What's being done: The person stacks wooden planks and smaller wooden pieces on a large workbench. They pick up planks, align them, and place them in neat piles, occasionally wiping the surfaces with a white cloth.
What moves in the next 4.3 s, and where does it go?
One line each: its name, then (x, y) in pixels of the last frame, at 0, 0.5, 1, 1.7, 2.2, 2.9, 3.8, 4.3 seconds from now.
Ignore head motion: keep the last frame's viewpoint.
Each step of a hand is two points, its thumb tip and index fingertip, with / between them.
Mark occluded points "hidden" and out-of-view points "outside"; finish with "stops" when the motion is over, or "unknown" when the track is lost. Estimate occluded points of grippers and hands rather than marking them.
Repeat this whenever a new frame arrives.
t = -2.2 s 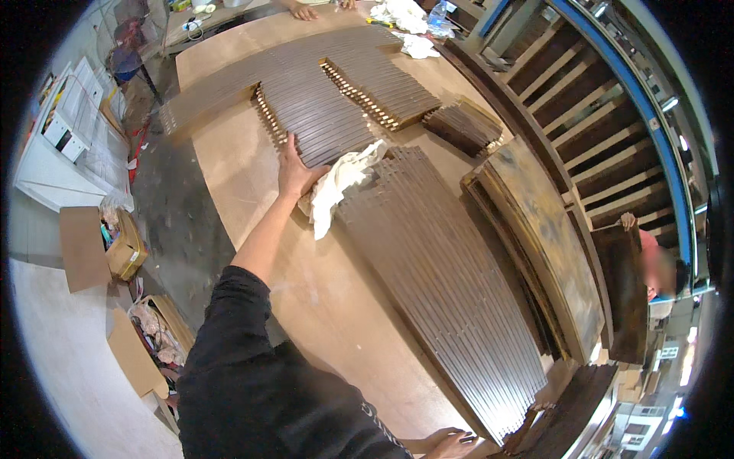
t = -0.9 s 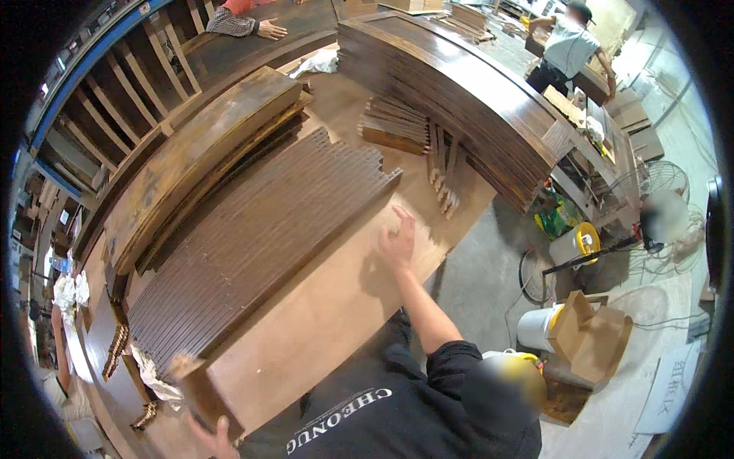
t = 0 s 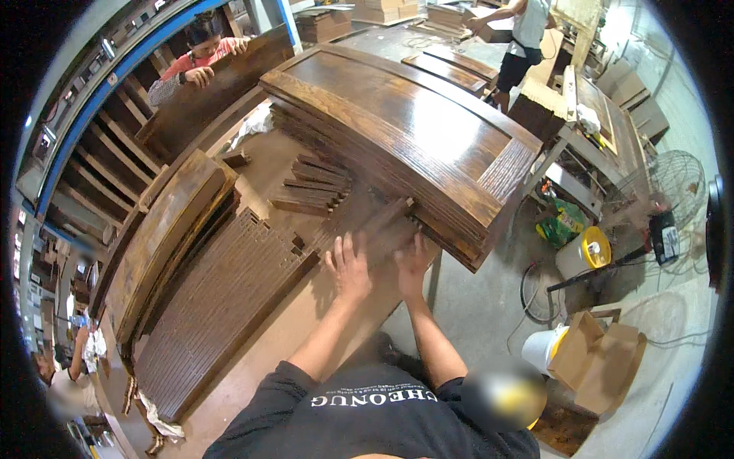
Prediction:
bundle of short dark wooden pieces: (376, 233) (361, 233) (371, 240) (365, 230) (327, 233) (327, 233) (327, 233) (344, 230)
short wooden rail with dowels: hidden hidden hidden (351, 232) (264, 323) (260, 310) (268, 313) (272, 313)
left hand: (365, 268)/(360, 234) (340, 279)/(311, 258) (381, 268)/(349, 243) (364, 255)/(354, 252) (266, 349)/(272, 327) (264, 332)/(264, 317) (270, 331)/(271, 317) (275, 331)/(275, 317)
right hand: (399, 250)/(421, 234) (387, 229)/(414, 206) (402, 246)/(418, 223) (391, 245)/(394, 218) (316, 228)/(308, 202) (315, 226)/(306, 196) (317, 205)/(320, 181) (338, 263)/(339, 220)

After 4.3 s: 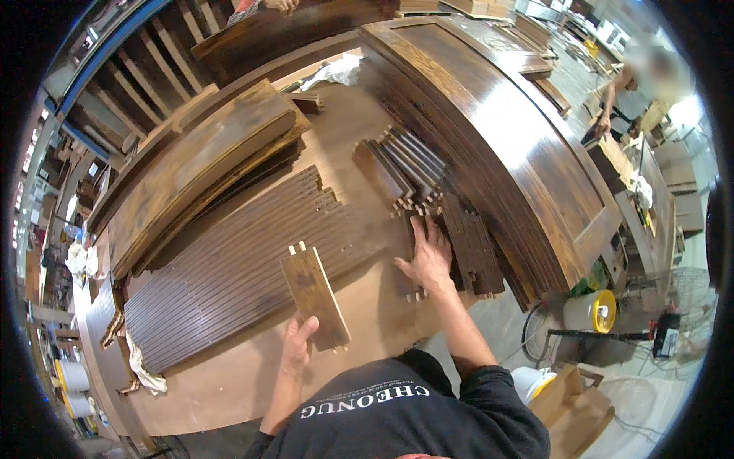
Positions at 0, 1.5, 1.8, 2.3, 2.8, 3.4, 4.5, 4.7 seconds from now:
bundle of short dark wooden pieces: (445, 247) (418, 250) (418, 250) (418, 250) (418, 250) (418, 250) (418, 243) (411, 240)
short wooden rail with dowels: (314, 298) (322, 306) (291, 273) (268, 269) stops
left hand: (315, 321)/(316, 303) (324, 327)/(323, 310) (291, 296)/(275, 284) (374, 168)/(355, 170) (362, 147)/(366, 163) (382, 166)/(371, 172) (429, 259)/(417, 227) (440, 281)/(422, 240)
right hand: (398, 262)/(415, 219) (387, 189)/(415, 139) (390, 187)/(409, 143) (395, 176)/(418, 137) (381, 175)/(411, 135) (394, 166)/(405, 137) stops

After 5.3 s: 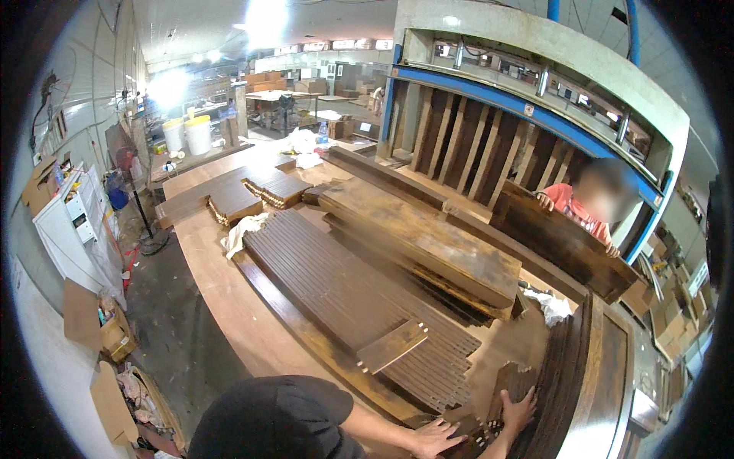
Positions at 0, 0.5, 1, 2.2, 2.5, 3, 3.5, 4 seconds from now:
bundle of short dark wooden pieces: (467, 438) (458, 457) outside outside stops
short wooden rail with dowels: (392, 347) (392, 347) (392, 347) (392, 347) (392, 347) (401, 342) (423, 345) (448, 384)
long narrow dark wooden rail: (314, 340) (314, 340) (314, 340) (314, 340) (330, 361) (334, 359) (324, 346) (331, 349)
left hand: outside/(462, 437) (452, 437)/(468, 413) (463, 424)/(459, 415) (382, 387)/(391, 364) (335, 361)/(338, 347) (388, 360)/(390, 332) (400, 327)/(435, 359) (439, 409)/(444, 399)
right hand: (502, 396)/(535, 388) outside/(488, 447) outside/(477, 452) outside/(470, 453) (419, 448)/(442, 428) (424, 442)/(442, 424) (426, 426)/(434, 426) (419, 428)/(434, 422)

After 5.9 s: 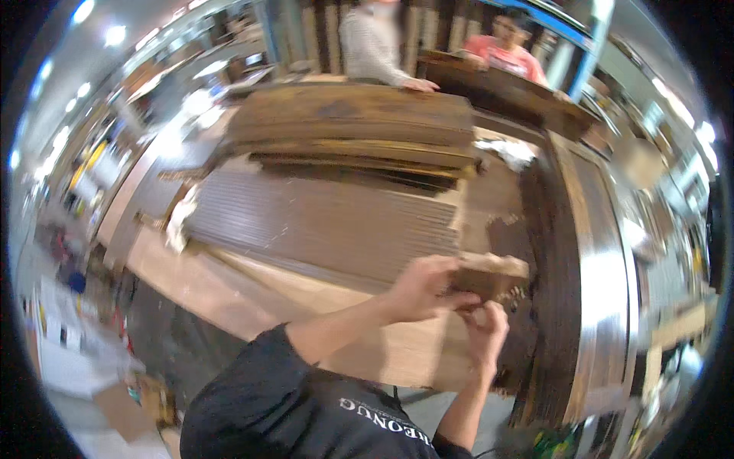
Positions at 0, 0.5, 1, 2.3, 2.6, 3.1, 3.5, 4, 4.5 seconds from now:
short wooden rail with dowels: (486, 279) (474, 302) (489, 295) (480, 292) (478, 298) (484, 298) (499, 313) (493, 311) (499, 292)
long narrow dark wooden rail: (310, 287) (279, 270) (290, 272) (313, 284) stops
wide thin dark wooden panel: hidden (339, 107) (339, 107) (324, 199) (327, 247) (333, 262) (343, 275) (333, 266) (342, 262)
left hand: (468, 301)/(479, 265) (394, 307)/(401, 286) (251, 241)/(247, 223) (206, 173)/(211, 166) (223, 205)/(226, 200) (226, 221)/(229, 216) (243, 230)/(247, 225) (223, 226)/(231, 206) (234, 236)/(235, 220)
right hand: (472, 316)/(479, 308) (438, 311)/(469, 301) (451, 306)/(477, 305) (470, 286)/(520, 280) (476, 291)/(520, 276) (479, 294)/(518, 280) (500, 295)/(523, 293) (503, 292)/(518, 296) (505, 276)/(519, 279)

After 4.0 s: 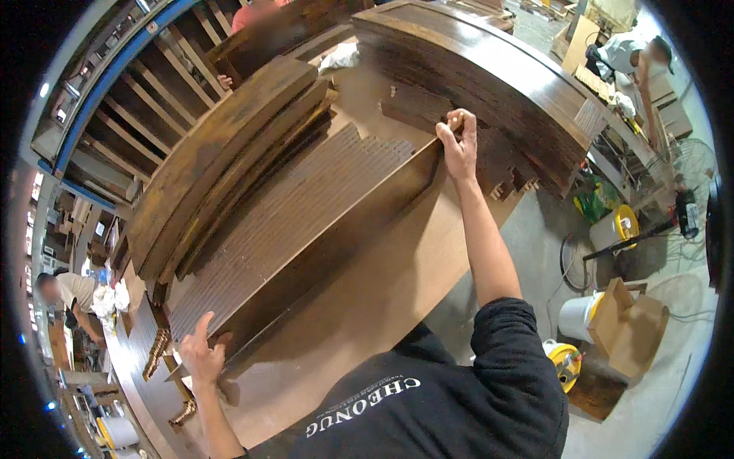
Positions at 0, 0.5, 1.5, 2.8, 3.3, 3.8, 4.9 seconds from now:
short wooden rail with dowels: (448, 143) (437, 131) (506, 134) (492, 135) (499, 128) (512, 116) (513, 116)
wide thin dark wooden panel: (321, 252) (323, 242) (361, 261) (375, 275) (377, 256) (360, 242) (340, 302)
short wooden rail with dowels: hidden hidden hidden (255, 442) outside (230, 407) (233, 409)
left hand: (223, 339)/(209, 318) (239, 334)/(224, 323) (248, 421)/(232, 424) (240, 440)/(236, 444) outside (216, 402)/(212, 398) (203, 406)/(219, 402)
right hand: (438, 127)/(450, 118) (426, 119)/(436, 109) (496, 104)/(495, 104) (484, 108)/(493, 104) (485, 102)/(491, 97) (488, 92)/(494, 98) (492, 91)/(496, 96)

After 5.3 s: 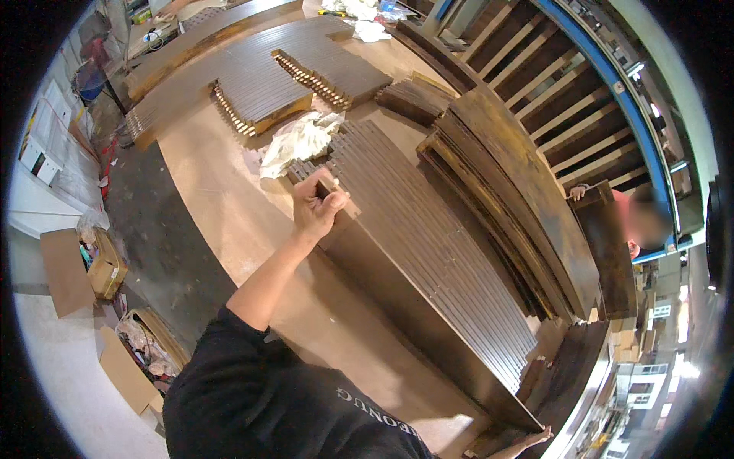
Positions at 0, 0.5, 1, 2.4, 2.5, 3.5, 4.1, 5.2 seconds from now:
short wooden rail with dowels: (525, 436) (527, 439) (522, 446) (493, 447) (493, 446) (498, 448) (496, 448) (510, 433)
long narrow dark wooden rail: (396, 329) (387, 342) (375, 359) hidden hidden hidden hidden hidden
wide thin dark wooden panel: (415, 321) (410, 311) (401, 337) (409, 389) (410, 388) (413, 394) (406, 385) (459, 361)
short wooden rail with dowels: (334, 209) (328, 206) (279, 211) hidden hidden hidden hidden hidden
long narrow dark wooden rail: hidden hidden hidden (407, 329) (408, 328) (397, 340) (411, 343) (530, 388)
left hand: (344, 192)/(334, 196) (304, 168)/(321, 180) (232, 198)/(266, 200) (375, 316)/(399, 321) (379, 316)/(399, 322) (366, 322)/(399, 329) (368, 345)/(384, 320) (497, 381)/(550, 380)
right hand: (548, 421)/(542, 423) (553, 429)/(544, 428) (546, 439)/(542, 435) (501, 447)/(505, 448) (502, 447)/(506, 448) (506, 447)/(509, 448) (508, 448)/(510, 448) (522, 431)/(528, 432)

